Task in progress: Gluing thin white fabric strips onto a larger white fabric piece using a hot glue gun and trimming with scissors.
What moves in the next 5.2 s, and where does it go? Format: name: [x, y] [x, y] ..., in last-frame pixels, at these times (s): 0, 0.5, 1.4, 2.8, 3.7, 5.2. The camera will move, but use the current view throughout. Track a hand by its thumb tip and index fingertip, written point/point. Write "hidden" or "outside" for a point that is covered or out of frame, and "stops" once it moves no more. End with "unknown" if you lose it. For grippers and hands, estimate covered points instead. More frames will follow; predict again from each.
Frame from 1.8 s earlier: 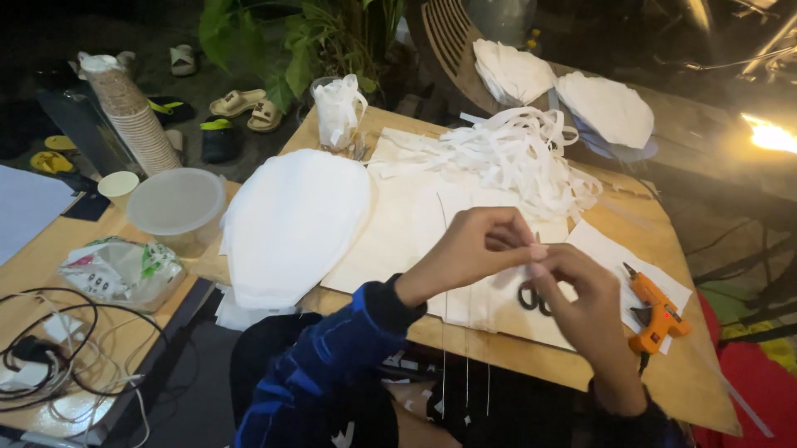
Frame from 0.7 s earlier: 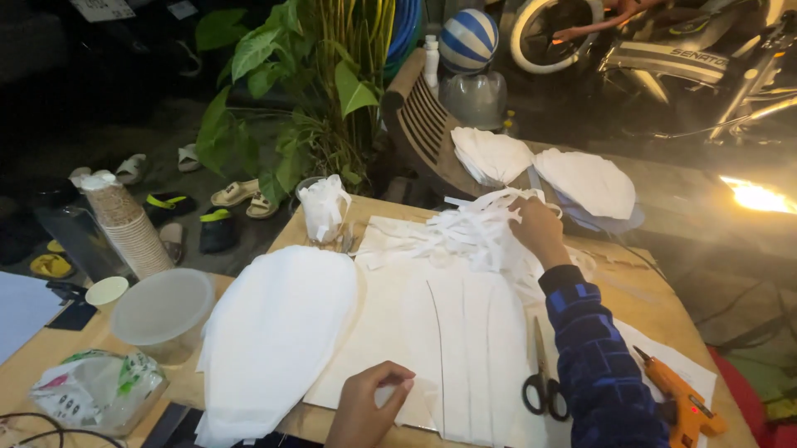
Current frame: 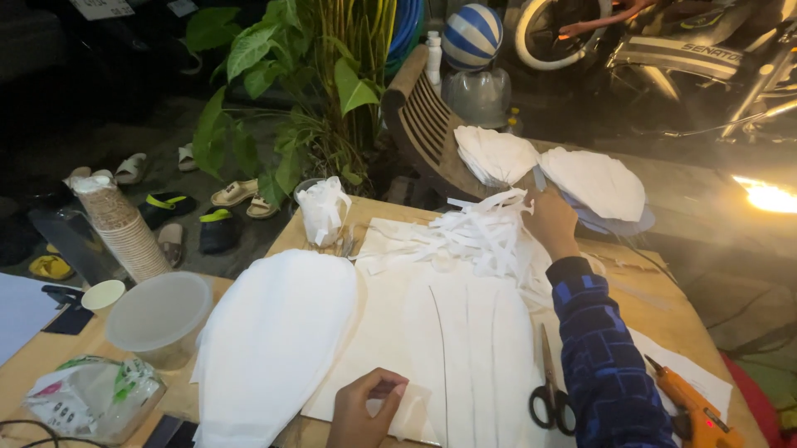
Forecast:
long white fabric strip: [538, 182] [528, 188] [632, 227] outside [589, 293] hidden
left hand: [400, 385]/[405, 389] [400, 383]/[405, 385] [400, 388]/[404, 390] [515, 423]/[499, 435] [424, 395]/[426, 376] [404, 379]/[410, 372]
right hand: [527, 211]/[528, 206] [524, 195]/[529, 195] [632, 232]/[625, 205] outside [614, 268]/[607, 267] [549, 212]/[544, 210]

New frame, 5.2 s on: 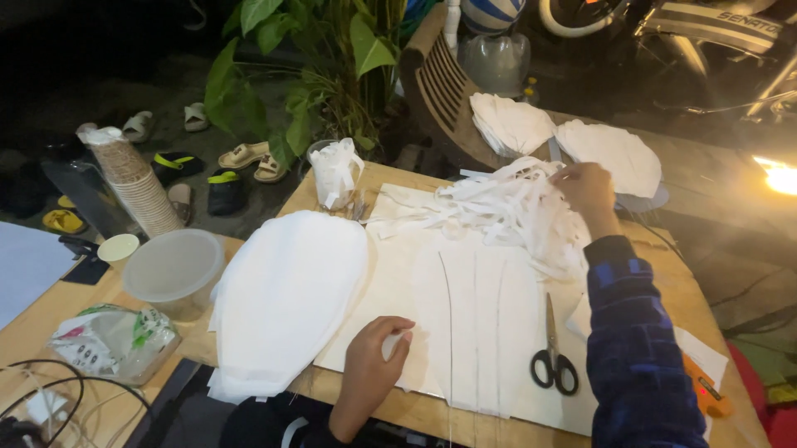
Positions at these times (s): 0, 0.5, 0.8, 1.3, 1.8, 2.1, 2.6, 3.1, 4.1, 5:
thin white fabric strip: [552, 183] [597, 149] [638, 175] [568, 404] outside outside [551, 439] [492, 390] [501, 415] outside
left hand: [407, 334]/[413, 328] [410, 334]/[415, 328] [410, 336]/[416, 327] [563, 367]/[567, 349] [614, 424]/[611, 407] outside [557, 362]/[546, 358] [461, 278]/[454, 279] [523, 328]/[522, 301] outside
right hand: [558, 182]/[554, 181] [642, 125]/[642, 112] [690, 148]/[703, 177] [586, 369]/[583, 349] outside/[628, 447] outside outside [517, 445]/[540, 423] outside [602, 399]/[595, 398]

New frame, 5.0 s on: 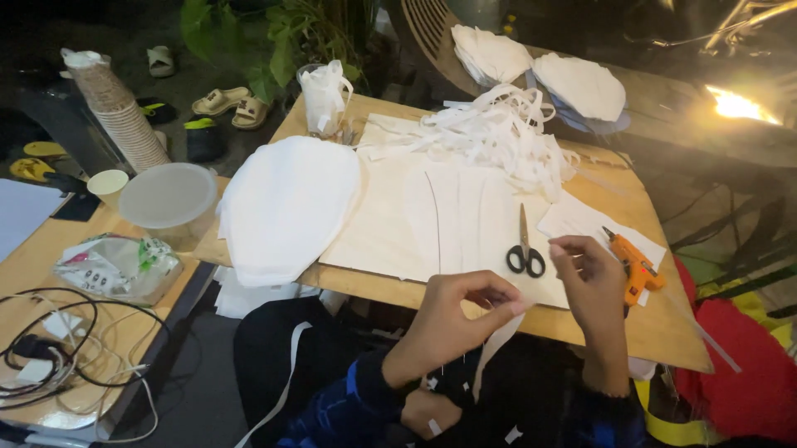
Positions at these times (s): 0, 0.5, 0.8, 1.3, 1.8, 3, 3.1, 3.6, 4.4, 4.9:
black-handled scissors: [524, 246] [522, 243] [543, 255] [531, 330] [531, 330] [531, 333] [532, 335] [535, 339] [543, 345] [543, 348]
thin white fabric strip: [498, 339] [542, 355] [477, 347] [511, 325] [520, 325] [529, 320] [530, 320] [507, 308] [515, 322] [516, 323]
left hand: [526, 303]/[522, 302] [514, 353]/[532, 349] [520, 308]/[519, 306] [527, 307]/[523, 309] [529, 315]/[525, 318] [532, 316]/[524, 322] [533, 317]/[527, 322] [532, 315]/[533, 313] [546, 334]/[539, 318] [548, 334]/[539, 318]
right hand: [556, 247]/[551, 249] [515, 253]/[533, 248] [547, 266]/[558, 257] [524, 392]/[515, 342] [521, 386]/[519, 339] [514, 382]/[524, 348] [514, 383]/[524, 350] [516, 388]/[531, 355] [527, 391]/[529, 352] [527, 397]/[532, 353]

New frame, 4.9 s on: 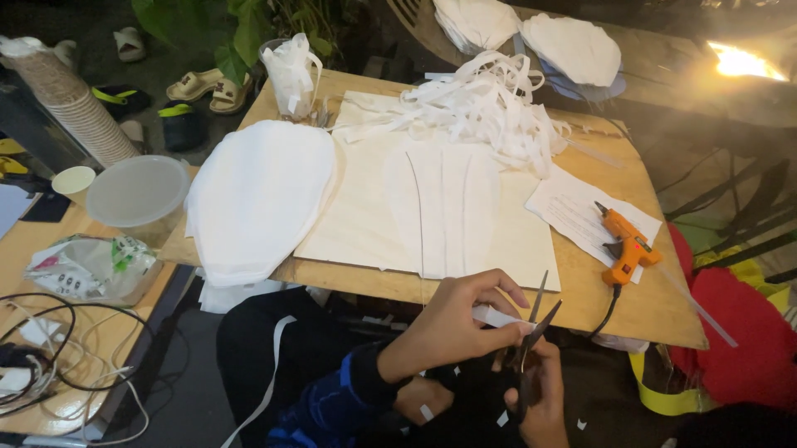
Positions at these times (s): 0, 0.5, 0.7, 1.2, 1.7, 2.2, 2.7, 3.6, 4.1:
black-handled scissors: [527, 342] [525, 340] [523, 339] [520, 341] [521, 341] [519, 338] [540, 247] [511, 238] [511, 238]
thin white fabric strip: [497, 319] [491, 307] [489, 303] [488, 298] [489, 294] [487, 293] [438, 315] [457, 302] [453, 275]
left hand: [530, 330]/[522, 312] [514, 319]/[513, 297] [516, 318]/[513, 293] [520, 316]/[518, 289] [526, 309]/[519, 278] [520, 305]/[513, 277] [473, 294]/[464, 264] [468, 274]/[450, 259] [455, 263]/[453, 243]
right hand: [512, 391]/[519, 343] [508, 391]/[514, 348] [505, 393]/[513, 349] [504, 392]/[514, 354] [501, 391]/[511, 354] [501, 385]/[521, 354] [533, 270]/[550, 254] [487, 268]/[482, 250] [467, 222]/[471, 216]

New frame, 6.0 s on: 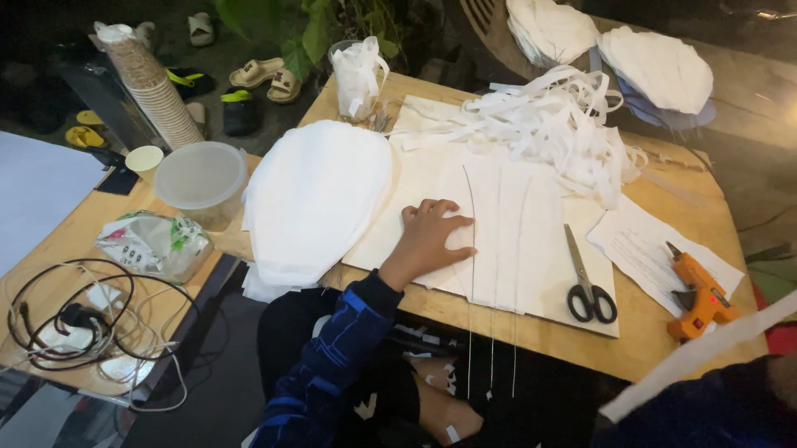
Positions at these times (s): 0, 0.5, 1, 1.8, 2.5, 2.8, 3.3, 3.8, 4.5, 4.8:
thin white fabric strip: hidden hidden [654, 316] [647, 296] [520, 257] [510, 237] [506, 228] [504, 228] stops
left hand: [470, 252]/[471, 226] [471, 252]/[474, 226] [475, 247]/[476, 226] [482, 250]/[481, 226] [486, 249]/[485, 220] stops

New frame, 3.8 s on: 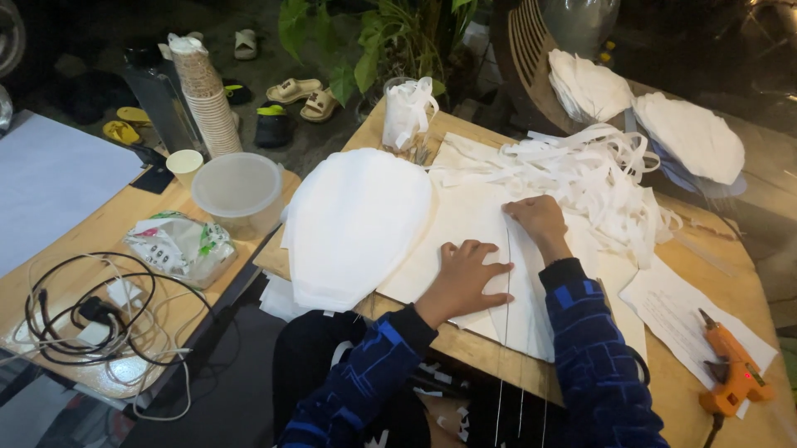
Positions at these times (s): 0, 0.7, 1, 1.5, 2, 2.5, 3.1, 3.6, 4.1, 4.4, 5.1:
thin white fabric strip: [526, 280] [525, 278] [525, 273] [517, 274] [525, 287] [525, 272] [518, 284] [506, 280] [505, 281] [506, 279] [517, 281]
left hand: [509, 298]/[509, 269] [509, 299]/[509, 270] [510, 300]/[508, 270] [510, 299]/[509, 270] [496, 263]/[502, 239] [493, 221]/[504, 218] [506, 226]/[505, 217] [509, 228]/[504, 216] [507, 232]/[504, 216] [509, 238]/[505, 214] [513, 254]/[509, 213]
right hand: [508, 209]/[511, 209] [507, 210]/[518, 209] [515, 210]/[524, 208] [509, 206]/[518, 211] [507, 234]/[517, 228] [511, 234]/[519, 227] [510, 264]/[520, 253] [518, 273]/[525, 261] [508, 296]/[522, 283] [502, 309]/[521, 293] [503, 359]/[513, 355]

